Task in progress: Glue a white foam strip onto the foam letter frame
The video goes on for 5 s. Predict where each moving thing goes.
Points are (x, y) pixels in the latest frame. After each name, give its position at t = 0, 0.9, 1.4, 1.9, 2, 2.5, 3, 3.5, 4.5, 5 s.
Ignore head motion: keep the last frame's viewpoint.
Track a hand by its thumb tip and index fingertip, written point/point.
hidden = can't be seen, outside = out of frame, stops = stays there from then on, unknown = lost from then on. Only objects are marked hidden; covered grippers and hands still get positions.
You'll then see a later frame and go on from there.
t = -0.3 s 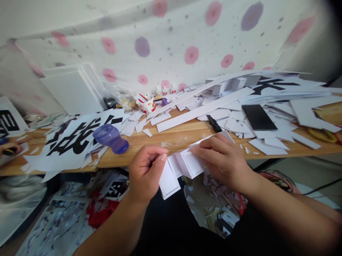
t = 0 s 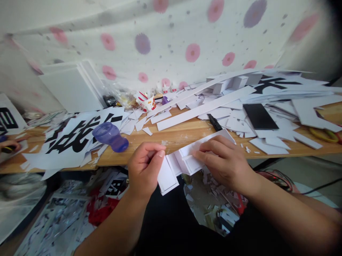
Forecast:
white foam letter frame: (190, 160) (190, 155) (190, 153) (180, 149) (177, 147) (166, 138) (162, 140) (161, 140) hidden hidden
small white foam strip: (189, 156) (191, 168) (194, 164) (206, 153) (206, 152) (206, 151) (218, 139) (230, 137) stops
left hand: (164, 150)/(164, 150) (160, 148)/(159, 148) (159, 147)/(157, 146) (146, 145)/(143, 143) (142, 145)/(140, 144) (151, 155)/(156, 152) (152, 158)/(152, 156) (152, 160)/(148, 154) unknown
right hand: (205, 156)/(194, 157) (207, 167)/(197, 167) (207, 165)/(200, 164) (214, 156)/(211, 158) (212, 156)/(209, 157) (211, 153)/(212, 157) (225, 140)/(222, 142) (254, 117)/(262, 112) (269, 117)/(277, 110) (263, 123)/(268, 114)

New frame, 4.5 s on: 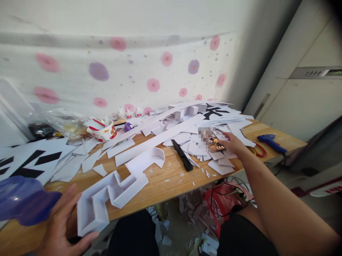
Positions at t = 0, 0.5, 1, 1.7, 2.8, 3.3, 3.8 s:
white foam letter frame: hidden hidden (120, 188) (144, 143) (181, 161) (179, 161) (170, 147)
right hand: (219, 140)/(222, 134) (216, 146)/(217, 137) (216, 145)/(218, 136) (224, 139)/(225, 135) (242, 157)/(217, 149) (229, 161)/(215, 148) (212, 163)/(205, 161)

